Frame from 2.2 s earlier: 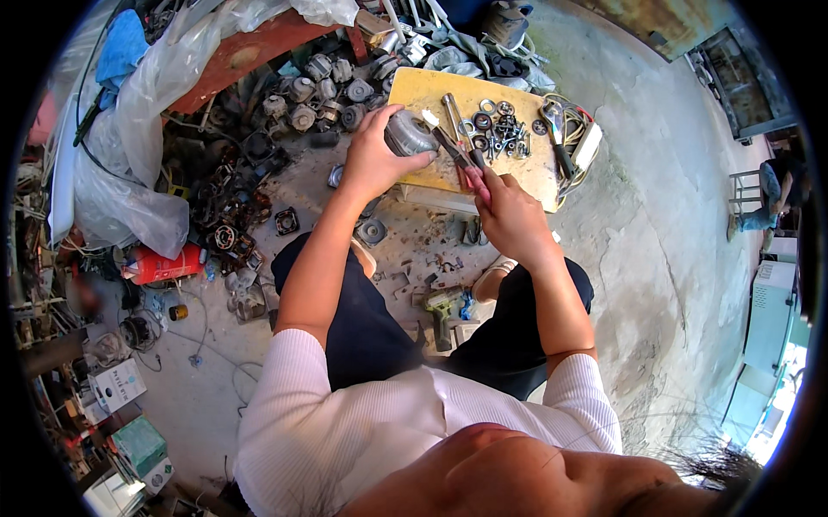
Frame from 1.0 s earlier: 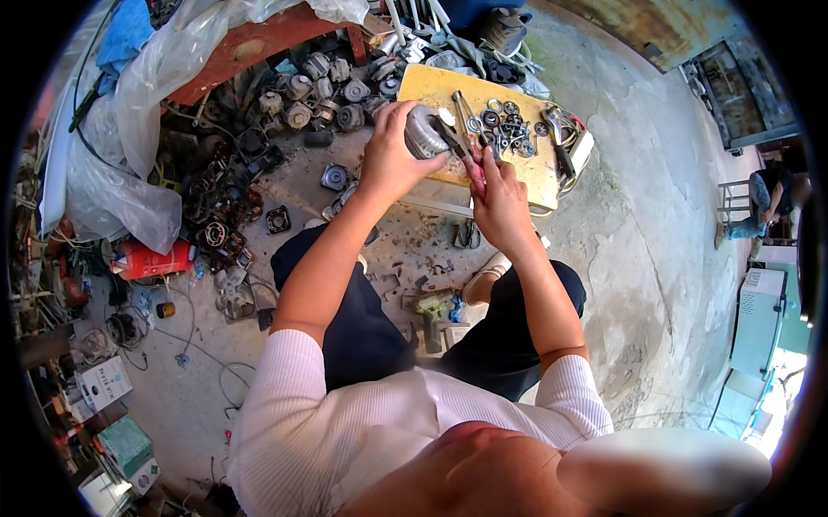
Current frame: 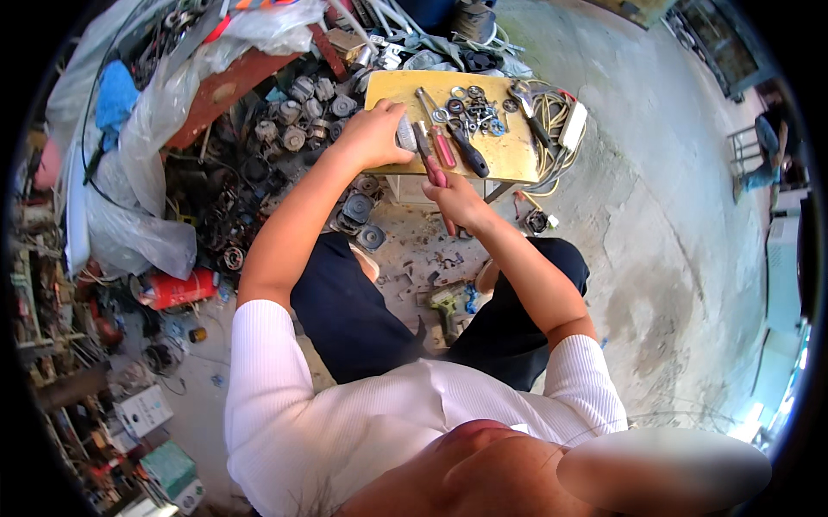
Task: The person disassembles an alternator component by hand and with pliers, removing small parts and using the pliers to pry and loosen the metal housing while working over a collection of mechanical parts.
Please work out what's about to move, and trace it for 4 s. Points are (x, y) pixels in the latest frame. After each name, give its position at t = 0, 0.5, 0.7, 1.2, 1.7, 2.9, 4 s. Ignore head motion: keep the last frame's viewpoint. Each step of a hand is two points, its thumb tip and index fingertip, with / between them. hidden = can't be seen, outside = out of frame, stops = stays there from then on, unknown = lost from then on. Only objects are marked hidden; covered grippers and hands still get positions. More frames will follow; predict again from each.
red-handled pliers: (433, 169) (414, 173) (409, 173) (401, 172) (420, 174) stops
silver finned housing with rotor: (405, 134) (388, 146) (383, 145) (382, 142) (397, 146) stops
left hand: (404, 157)/(396, 109) (388, 172)/(382, 117) (382, 171)/(382, 114) (386, 169)/(378, 117) (394, 169)/(390, 116) (397, 166)/(396, 115) (401, 165)/(398, 114)
right hand: (419, 186)/(431, 195) (406, 198)/(414, 199) (403, 200)/(412, 194) (397, 199)/(413, 181) (413, 208)/(406, 173) (408, 196)/(416, 176) (406, 183)/(412, 190)

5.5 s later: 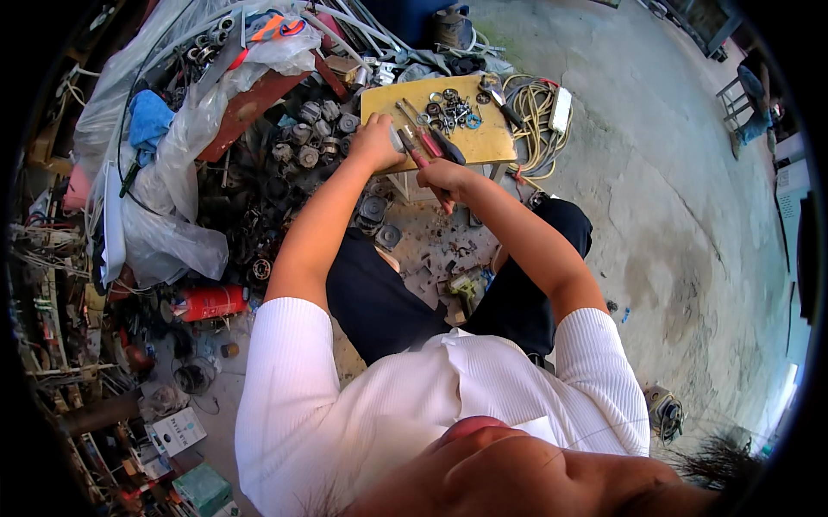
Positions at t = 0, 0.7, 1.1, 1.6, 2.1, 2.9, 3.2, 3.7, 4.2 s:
right hand: (417, 178)/(419, 169) (413, 184)/(416, 173) (424, 181)/(425, 151) (429, 173)/(430, 168) (424, 180)/(427, 180) (407, 177)/(404, 155) (413, 179)/(409, 143) (417, 179)/(408, 142) (412, 172)/(416, 174)

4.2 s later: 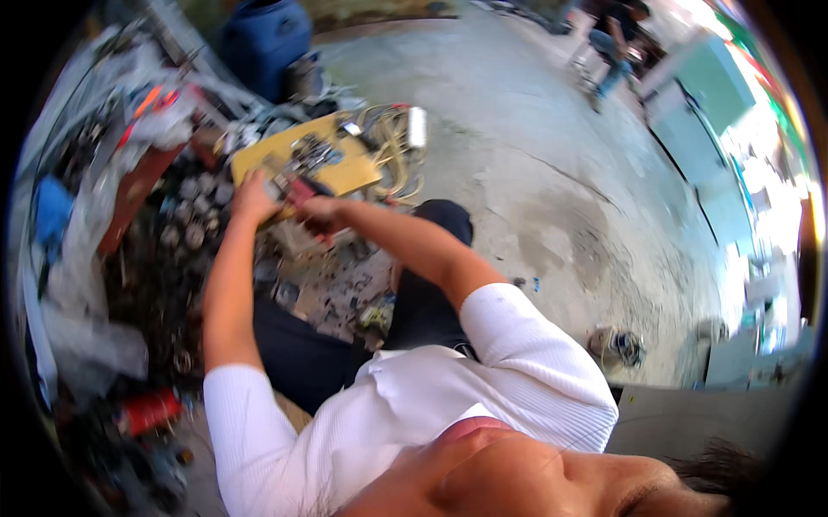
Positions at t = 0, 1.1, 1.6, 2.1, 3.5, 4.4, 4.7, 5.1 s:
red-handled pliers: (295, 200) (301, 199) (297, 199) (296, 184) (318, 162) (305, 180) (299, 190) (301, 187)
silver finned housing with rotor: (274, 190) (279, 189) (268, 189) (268, 172) (290, 139) (267, 152) stops
left hand: (281, 204)/(262, 173) (285, 204)/(266, 172) (276, 218)/(254, 165) (276, 205)/(239, 172) (253, 191)/(214, 179) (289, 171)/(247, 130) stops
right hand: (293, 220)/(297, 222) (304, 224)/(296, 203) (298, 224)/(292, 203) (297, 207)/(300, 201) (315, 186)/(315, 179) (300, 203)/(291, 182) (290, 206)/(285, 200) (294, 195)/(294, 196)

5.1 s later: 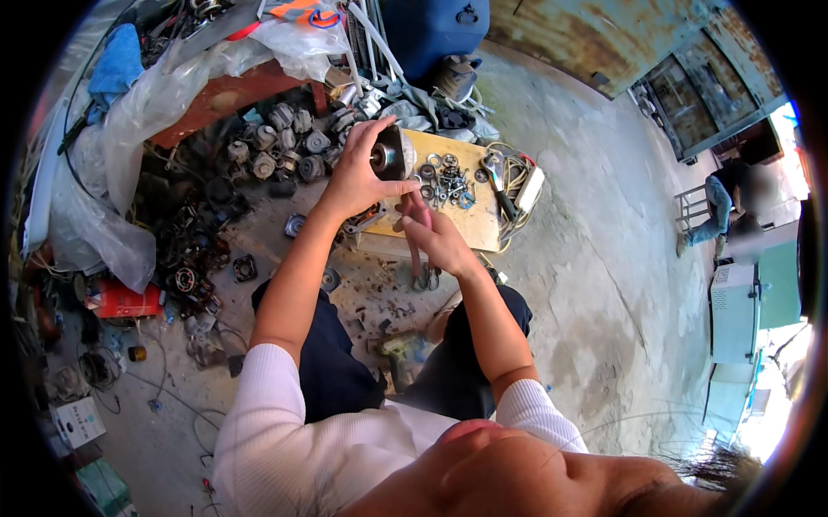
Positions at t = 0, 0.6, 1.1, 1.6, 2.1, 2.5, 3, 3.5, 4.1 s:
red-handled pliers: (417, 213) (464, 200) (487, 201) (499, 191) (442, 207) (428, 198) (429, 191) (431, 197) (429, 217)
silver finned housing with rotor: (395, 154) (436, 160) (466, 157) (498, 138) (425, 162) (398, 167) (395, 163) (398, 170) (396, 178)
left hand: (415, 186)/(392, 116) (404, 138)/(427, 140) (407, 145)/(426, 156) (425, 129)/(432, 139) (411, 150)/(407, 136) (394, 139)/(399, 134) (395, 152)/(390, 125) (379, 138)/(404, 140) (423, 204)/(406, 149)
right hand: (406, 220)/(402, 216) (458, 216)/(464, 203) (477, 216)/(481, 202) (485, 199)/(486, 186) (442, 221)/(444, 204) (434, 224)/(440, 187) (436, 215)/(442, 176) (436, 215)/(443, 190) (425, 240)/(434, 220)

